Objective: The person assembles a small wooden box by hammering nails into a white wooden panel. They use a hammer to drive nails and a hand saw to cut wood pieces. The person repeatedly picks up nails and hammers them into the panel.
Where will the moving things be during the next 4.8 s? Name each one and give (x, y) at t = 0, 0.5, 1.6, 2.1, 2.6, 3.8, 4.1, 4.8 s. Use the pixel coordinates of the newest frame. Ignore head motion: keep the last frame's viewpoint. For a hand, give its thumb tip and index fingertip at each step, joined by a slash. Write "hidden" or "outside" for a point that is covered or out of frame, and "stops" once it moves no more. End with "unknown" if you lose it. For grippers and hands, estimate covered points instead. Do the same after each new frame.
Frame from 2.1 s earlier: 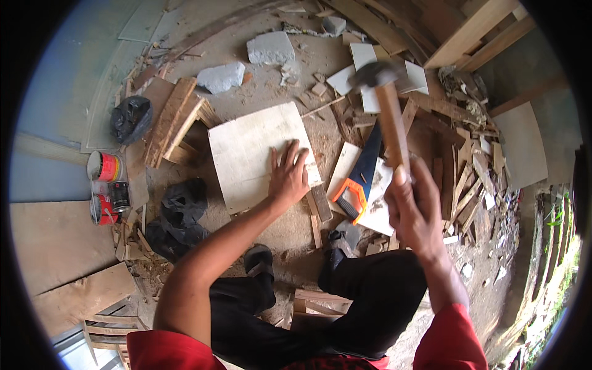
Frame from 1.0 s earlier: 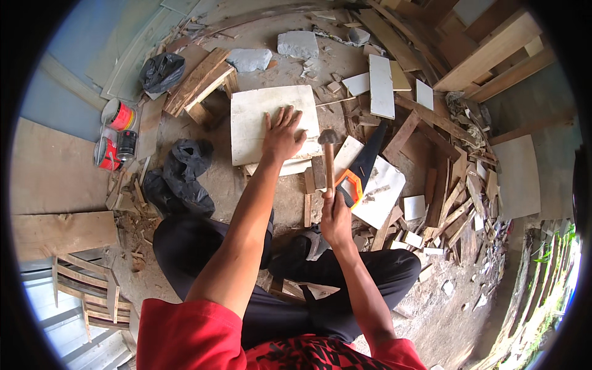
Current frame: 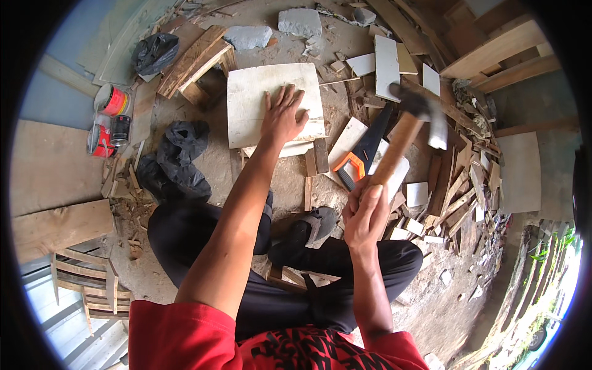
claw hammer with wooden handle: (400, 141) (410, 127) (368, 204) (373, 202) (376, 212) (372, 210) (370, 206) (367, 204)
wooden box frame with white panels: (276, 109) (276, 109) (289, 112) (290, 120) (296, 136) (289, 134) (287, 87) (278, 108)
left hand: (306, 111)/(301, 90) (303, 111)/(299, 90) (251, 94)/(245, 104) (295, 108)/(276, 107) (330, 162)/(315, 150) (316, 142)/(303, 138) (265, 106)/(267, 105) (281, 128)/(278, 124)
right hand: (373, 187)/(356, 189) (387, 175)/(364, 178) (351, 214)/(347, 232) (360, 210)/(352, 227) (363, 218)/(359, 234) (357, 219)/(354, 236) (354, 218)/(351, 233) (351, 218)/(348, 232)

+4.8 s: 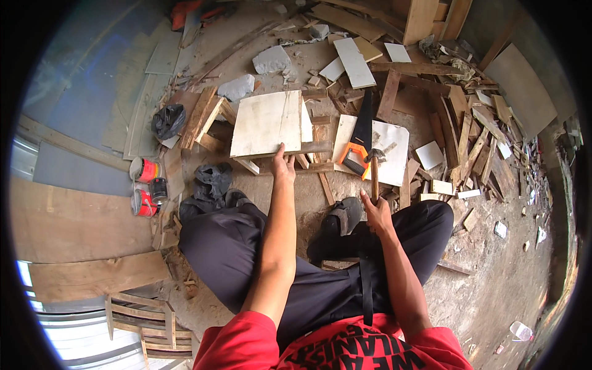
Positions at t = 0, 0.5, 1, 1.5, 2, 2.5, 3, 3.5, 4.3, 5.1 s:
claw hammer with wooden handle: (375, 176) (369, 153) (344, 167) hidden hidden hidden hidden hidden (367, 161) (383, 152)
small black plastic bag: (213, 178) (213, 178) (213, 178) (224, 169) (219, 176) (223, 177) (216, 174) stops
small metal nail: hidden hidden hidden hidden hidden hidden (213, 171) (216, 146) (300, 97) (294, 150)
left hand: (282, 144)/(282, 144) (273, 156)/(265, 169) (205, 173)/(202, 173) (227, 175)/(223, 169) (220, 188)/(217, 183) (218, 185)/(213, 180) (212, 175)/(209, 169) (221, 147)/(220, 136) (308, 98)/(305, 98) (299, 147)/(298, 146)
right hand: (364, 193)/(370, 209) (366, 168)/(374, 173) (334, 184)/(334, 177) (261, 203)/(262, 198) (223, 179)/(222, 177) (224, 180)/(222, 176) (216, 171)/(214, 169) (248, 138)/(247, 135) (365, 178)/(372, 179) (376, 171)/(376, 185)

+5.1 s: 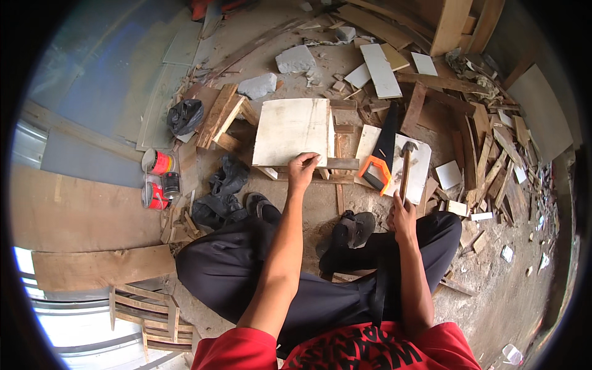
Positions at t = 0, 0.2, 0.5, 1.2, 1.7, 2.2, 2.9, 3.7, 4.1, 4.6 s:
claw hammer with wooden handle: (405, 172) (397, 185) (378, 179) (338, 182) (341, 177) (338, 179) (338, 179) (342, 176) (347, 180) (341, 179)
small metal nail: (314, 159) (318, 159) (319, 161) (321, 162) stops
left hand: (320, 157)/(318, 156) (323, 159)/(321, 158) (323, 160)/(320, 159) (320, 162)/(318, 159) (321, 163)/(320, 160) (323, 163)/(320, 159) (322, 163)/(320, 159) (323, 163)/(322, 160) (326, 170)/(324, 162) (325, 172)/(324, 162)
right hand: (396, 190)/(395, 204) (387, 204)/(387, 218) (371, 204)/(372, 219) (343, 211)/(351, 216) (346, 208)/(353, 211) stops

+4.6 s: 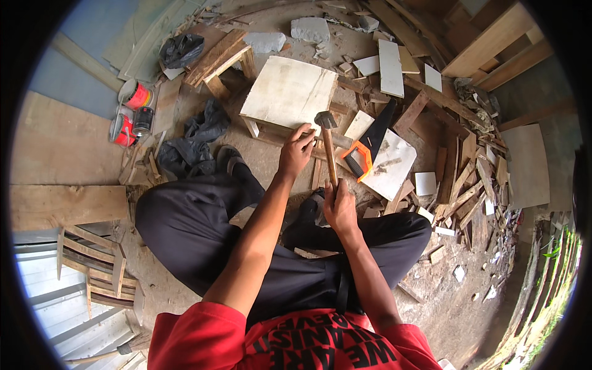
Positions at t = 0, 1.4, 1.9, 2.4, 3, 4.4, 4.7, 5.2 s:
claw hammer with wooden handle: (330, 153) (344, 151) (339, 181) (355, 166) (330, 149) (415, 164) (350, 163) (335, 161)
wooden box frame with white panels: (290, 98) (290, 98) (295, 98) (283, 107) (283, 110) stops
left hand: (311, 143)/(314, 132) (304, 128)/(310, 124) (283, 97)/(250, 88) (261, 104)/(245, 120) (256, 107)/(242, 123) (257, 113)/(245, 132) (259, 108)/(248, 126) (261, 108)/(250, 126)
right hand: (327, 186)/(334, 189) (335, 182)/(340, 192) (329, 205)/(331, 220) (343, 186)/(342, 202) (335, 174)/(329, 196) (394, 188)/(366, 189) (354, 194)/(342, 212) (341, 189)/(335, 201)

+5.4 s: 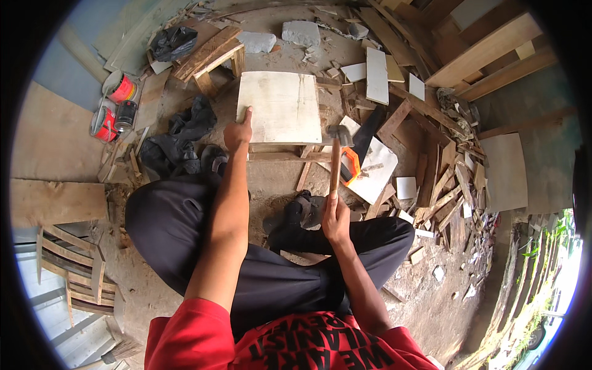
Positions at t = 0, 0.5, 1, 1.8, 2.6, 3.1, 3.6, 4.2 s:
claw hammer with wooden handle: (335, 166) (337, 169) (348, 172) (354, 177) (347, 175) (351, 177) (348, 175) (275, 61)
wooden box frame with white panels: (280, 112) (283, 104) (274, 87) (297, 98) (295, 96) (282, 87) (277, 99) (277, 99)
left hand: (253, 107)/(239, 127) (247, 94)/(239, 108) (317, 82)/(302, 90) (313, 93)/(316, 85) (334, 108)/(315, 108) (260, 96)/(259, 98) (251, 102)/(240, 104) (187, 116)/(184, 115)
right hand: (335, 193)/(327, 208) (334, 192)/(324, 210) (342, 194)/(334, 209) (347, 194)/(337, 210) (339, 192)/(330, 208) (341, 194)/(335, 210) (333, 193)/(330, 207) (270, 85)/(276, 100)

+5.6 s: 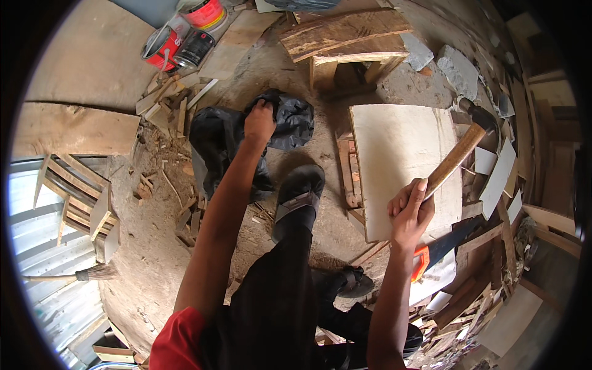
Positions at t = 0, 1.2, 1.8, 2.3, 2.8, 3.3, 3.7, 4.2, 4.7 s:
claw hammer with wooden handle: (453, 159) (444, 149) (402, 290) (415, 292) (406, 290) (404, 287) (404, 289) (391, 284) (369, 270)
small metal nail: hidden (276, 63) (370, 184) (368, 204) (355, 197) (355, 201) (360, 208) (362, 212) (367, 214)
left hand: (269, 117)/(269, 109) (272, 72)/(276, 55) (370, 187)/(397, 175) (370, 203)/(373, 196) (359, 202)/(358, 193) (355, 204)/(356, 196) (358, 210)/(361, 203) (360, 213)/(361, 208) (363, 215)/(364, 211)
right hand: (427, 180)/(408, 196) (415, 171)/(400, 182) (372, 302)/(360, 301) (390, 298)/(380, 299) (384, 294)/(372, 299) (383, 295)/(366, 300) (383, 296)/(367, 300) (361, 304)/(352, 303) (350, 298)/(349, 296)

